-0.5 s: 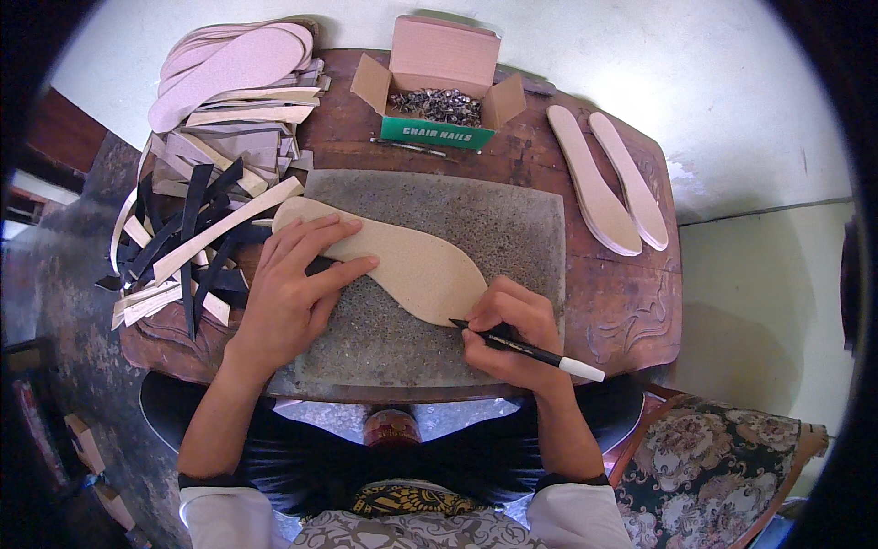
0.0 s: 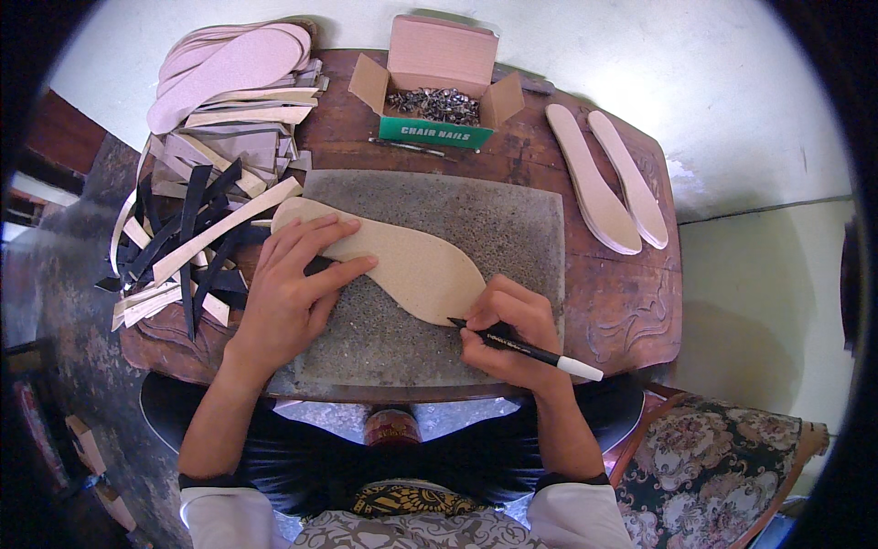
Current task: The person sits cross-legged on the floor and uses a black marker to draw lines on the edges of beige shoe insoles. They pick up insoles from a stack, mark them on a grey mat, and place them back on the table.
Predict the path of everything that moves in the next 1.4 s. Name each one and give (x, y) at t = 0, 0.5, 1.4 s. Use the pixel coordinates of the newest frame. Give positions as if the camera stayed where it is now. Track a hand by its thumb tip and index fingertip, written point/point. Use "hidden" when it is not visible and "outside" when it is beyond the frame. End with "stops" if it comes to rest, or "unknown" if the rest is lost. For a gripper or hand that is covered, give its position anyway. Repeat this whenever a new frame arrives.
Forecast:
beige shoe insole: (395, 258) (394, 259) (428, 230)
black marker with white cap: (527, 350) (525, 350) (581, 308)
left hand: (331, 286)/(366, 262) (330, 286)/(365, 263) (334, 232)/(342, 149)
right hand: (466, 336)/(481, 328) (465, 337)/(481, 330) (524, 295)/(536, 256)

